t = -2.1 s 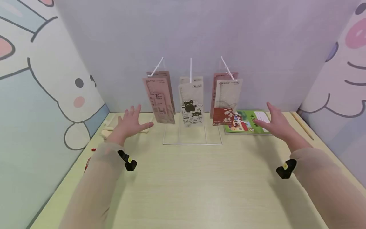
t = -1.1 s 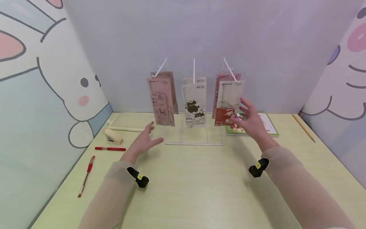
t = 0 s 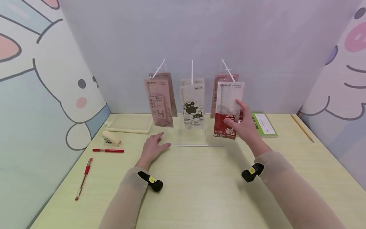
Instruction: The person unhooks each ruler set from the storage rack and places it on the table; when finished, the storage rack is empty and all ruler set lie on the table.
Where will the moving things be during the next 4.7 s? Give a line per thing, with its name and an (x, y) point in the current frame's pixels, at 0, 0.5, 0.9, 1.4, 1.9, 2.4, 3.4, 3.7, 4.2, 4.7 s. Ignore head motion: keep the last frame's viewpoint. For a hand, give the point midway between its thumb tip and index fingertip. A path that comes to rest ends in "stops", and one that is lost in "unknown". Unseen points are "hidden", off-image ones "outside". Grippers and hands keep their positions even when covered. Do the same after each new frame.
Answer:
red and white ruler set: (228, 110) (233, 113) (237, 116) (239, 119) (242, 119) (252, 124) (286, 148) (295, 153) (308, 163) (319, 171)
right hand: (233, 109) (236, 109) (240, 110) (243, 113) (246, 113) (256, 117) (288, 138) (296, 142) (310, 150) (319, 161)

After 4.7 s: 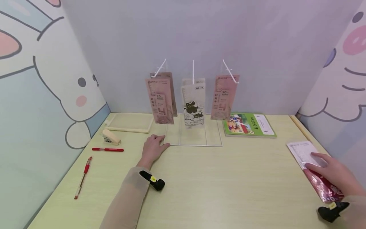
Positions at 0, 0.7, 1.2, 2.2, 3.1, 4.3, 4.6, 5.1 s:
red and white ruler set: (316, 170) (322, 172) (322, 173) (327, 174) stops
pink ruler set: (225, 98) (225, 98) (225, 98) (225, 98) (225, 98) (233, 105) (235, 108) (239, 112)
right hand: (316, 161) (323, 165) (326, 164) (260, 123) (229, 102) (236, 95) (238, 97) (241, 102)

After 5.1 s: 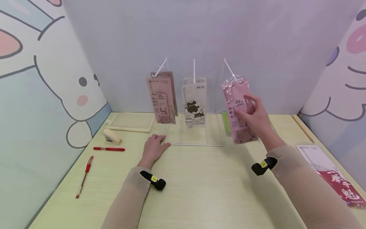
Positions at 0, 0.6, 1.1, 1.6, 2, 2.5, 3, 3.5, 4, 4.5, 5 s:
pink ruler set: (240, 111) (244, 115) (247, 117) (254, 122) (267, 132) (277, 147) (284, 160) (287, 170) (290, 172) stops
right hand: (242, 101) (246, 105) (249, 107) (257, 111) (270, 120) (279, 132) (282, 143) (281, 154) (284, 157) (286, 160) (283, 149)

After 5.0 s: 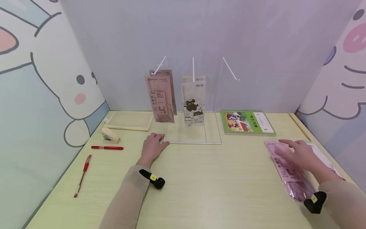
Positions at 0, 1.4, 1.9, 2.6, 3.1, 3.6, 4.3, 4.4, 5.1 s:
white ruler set with black cat: (193, 104) (193, 104) (192, 104) (198, 107) (201, 112) (204, 114) (215, 116) (220, 118) (240, 137)
right hand: (281, 147) (210, 118) (198, 112) (199, 106) (203, 108) (205, 109) (217, 111) (221, 112) (240, 125)

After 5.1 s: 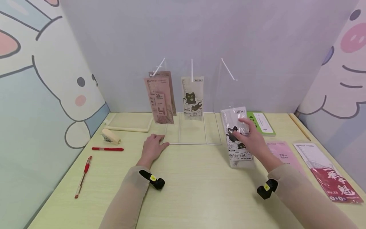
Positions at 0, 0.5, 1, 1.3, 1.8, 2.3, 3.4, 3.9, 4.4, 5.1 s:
white ruler set with black cat: (238, 137) (247, 148) (253, 158) (255, 162) (258, 166) (260, 167) (260, 146) stops
white ruler set with black cat: (193, 99) (193, 99) (193, 99) (193, 99) (193, 99) (193, 99) (193, 99) (193, 99) (192, 99) (201, 103)
right hand: (238, 125) (245, 135) (248, 146) (250, 150) (252, 155) (256, 157) (229, 123) (208, 110) (196, 100) (205, 94)

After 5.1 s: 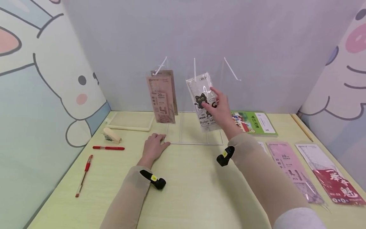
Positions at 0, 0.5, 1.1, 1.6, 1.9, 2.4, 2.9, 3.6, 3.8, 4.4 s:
white ruler set with black cat: (204, 102) (205, 107) (205, 111) (207, 112) (209, 114) (221, 130) (228, 144) (233, 159) (236, 163) (237, 170)
right hand: (207, 94) (208, 96) (210, 101) (213, 104) (215, 105) (227, 119) (233, 130) (231, 148) (231, 152) (232, 159)

